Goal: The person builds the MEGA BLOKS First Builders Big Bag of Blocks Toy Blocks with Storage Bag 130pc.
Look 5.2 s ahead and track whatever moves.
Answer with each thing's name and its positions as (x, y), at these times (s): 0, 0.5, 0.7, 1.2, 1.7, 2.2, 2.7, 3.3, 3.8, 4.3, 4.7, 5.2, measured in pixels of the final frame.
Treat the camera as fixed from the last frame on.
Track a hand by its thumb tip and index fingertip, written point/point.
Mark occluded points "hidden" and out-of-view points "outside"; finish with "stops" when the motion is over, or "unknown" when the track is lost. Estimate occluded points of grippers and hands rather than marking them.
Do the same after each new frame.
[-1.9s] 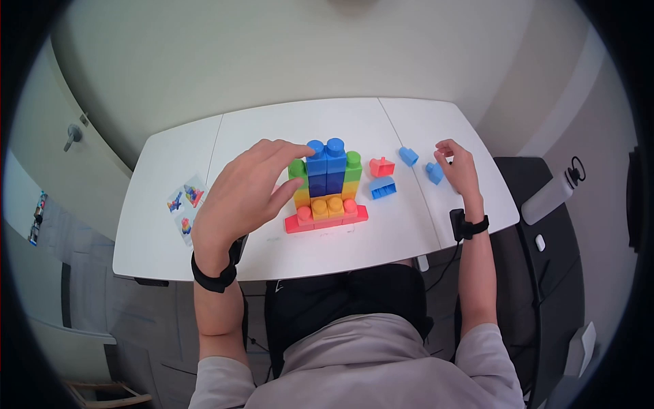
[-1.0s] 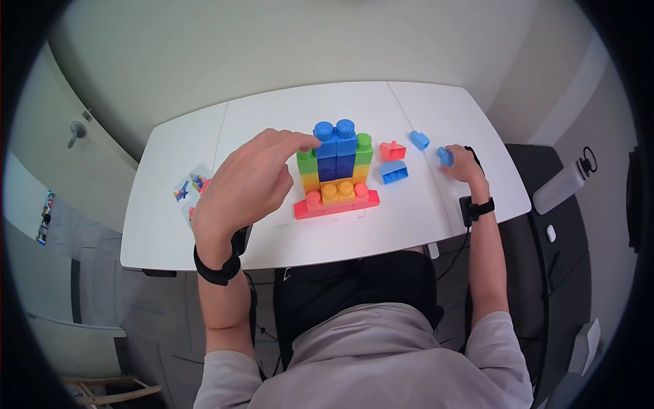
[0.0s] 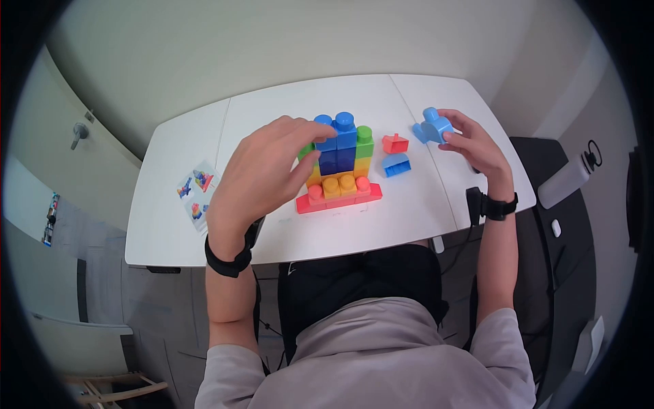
light blue wide rounded block: (436, 126) (395, 164) (370, 132) (333, 111) (326, 113) stops
light blue single-stud block: (419, 133) (419, 133) (419, 133) (419, 133) (419, 133) (407, 113) (312, 88) (326, 83) stops
light blue block with axle peg: (395, 165) (395, 165) (395, 165) (395, 165) (395, 165) (395, 165) (395, 165) (395, 165) (395, 168) (398, 157) (369, 165) (332, 180)
left hand: (307, 153)/(325, 131) (371, 182)/(370, 139) (357, 158)/(346, 118) (325, 121)/(316, 97) (315, 122)/(303, 96) (262, 106)/(253, 89) (317, 130)/(308, 109) (313, 132)/(306, 112) (309, 136)/(304, 114) (355, 167)/(352, 140) (344, 174)/(352, 151) (319, 175)/(322, 161)
right hand: (441, 131)/(435, 111) (425, 171)/(385, 129) (411, 154)/(386, 119) (407, 132)/(401, 115) (416, 125)/(420, 110) (412, 113)/(409, 97) (347, 93)/(340, 54) (372, 92)/(367, 66) (405, 162)/(397, 153) (395, 164)/(391, 152) (387, 158)/(378, 148) (379, 166)/(375, 162)

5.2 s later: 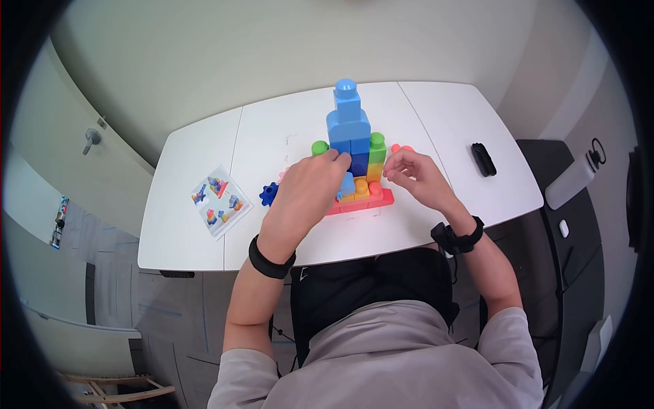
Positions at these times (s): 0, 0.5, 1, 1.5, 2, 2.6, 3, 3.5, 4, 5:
light blue block with axle peg: (345, 185) (347, 185) (354, 171) (354, 171) (355, 172) (356, 171) (349, 162) stops
coral red block with axle peg: (402, 150) (402, 150) (401, 155) (408, 160) (407, 142) (372, 166) (374, 164) stops
dark blue gear: (270, 194) (270, 194) (270, 194) (270, 194) (270, 194) (270, 194) (270, 194) (267, 192) (311, 181) (340, 175)
multicolored block tower: (357, 170) (357, 170) (357, 170) (357, 170) (357, 170) (357, 170) (357, 170) (357, 170) (357, 170) (363, 150)
left hand: (333, 180)/(336, 167) (335, 176)/(333, 171) (335, 165)/(338, 165) (331, 167)/(340, 160) (332, 168)/(339, 161) (334, 167)/(342, 159) (281, 174)/(276, 162) (261, 191)/(252, 183) (304, 192)/(295, 172) (334, 188)/(341, 163)
right hand: (390, 171)/(386, 168) (398, 163)/(396, 158) (397, 157)/(399, 137) (407, 160)/(410, 145) (413, 153)/(415, 121) (379, 176)/(377, 151) (385, 167)/(385, 145) (386, 157)/(397, 127) (377, 178)/(391, 121) (371, 177)/(381, 136)

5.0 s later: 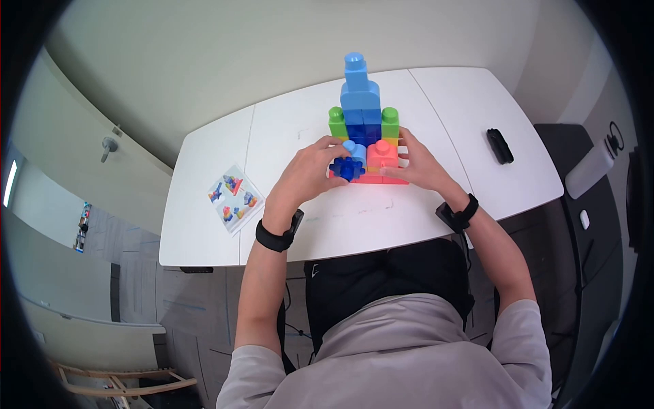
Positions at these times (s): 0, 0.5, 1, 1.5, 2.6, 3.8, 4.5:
left hand: (341, 181)/(347, 156) (343, 175)/(342, 155) (344, 177)/(343, 155) (340, 173)/(333, 142) (358, 162)/(340, 111) (369, 161)/(347, 120) (365, 159)/(344, 118)
right hand: (380, 168)/(389, 125) (378, 167)/(387, 126) (378, 166)/(389, 128) (381, 169)/(387, 127) (386, 169)/(386, 141) (396, 169)/(395, 144) (398, 165)/(393, 136)

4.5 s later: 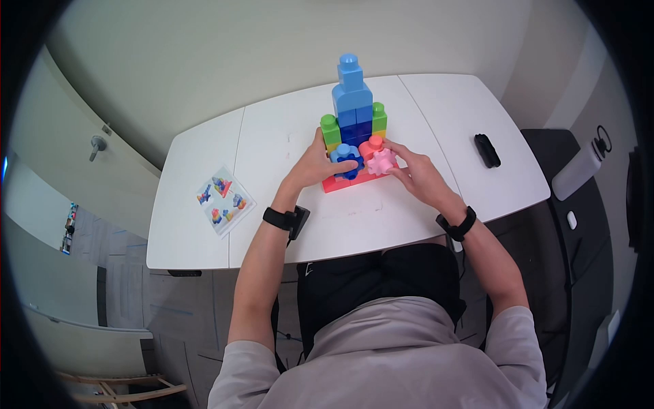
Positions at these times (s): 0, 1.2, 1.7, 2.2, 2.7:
left hand: (358, 163)/(337, 122) (358, 164)/(334, 120) (357, 164)/(336, 122) (329, 145)/(310, 108) (308, 121)/(297, 96)
right hand: (390, 168)/(385, 140) (385, 168)/(390, 143) (382, 166)/(391, 143) (458, 142)/(466, 129) (483, 154)/(488, 137)

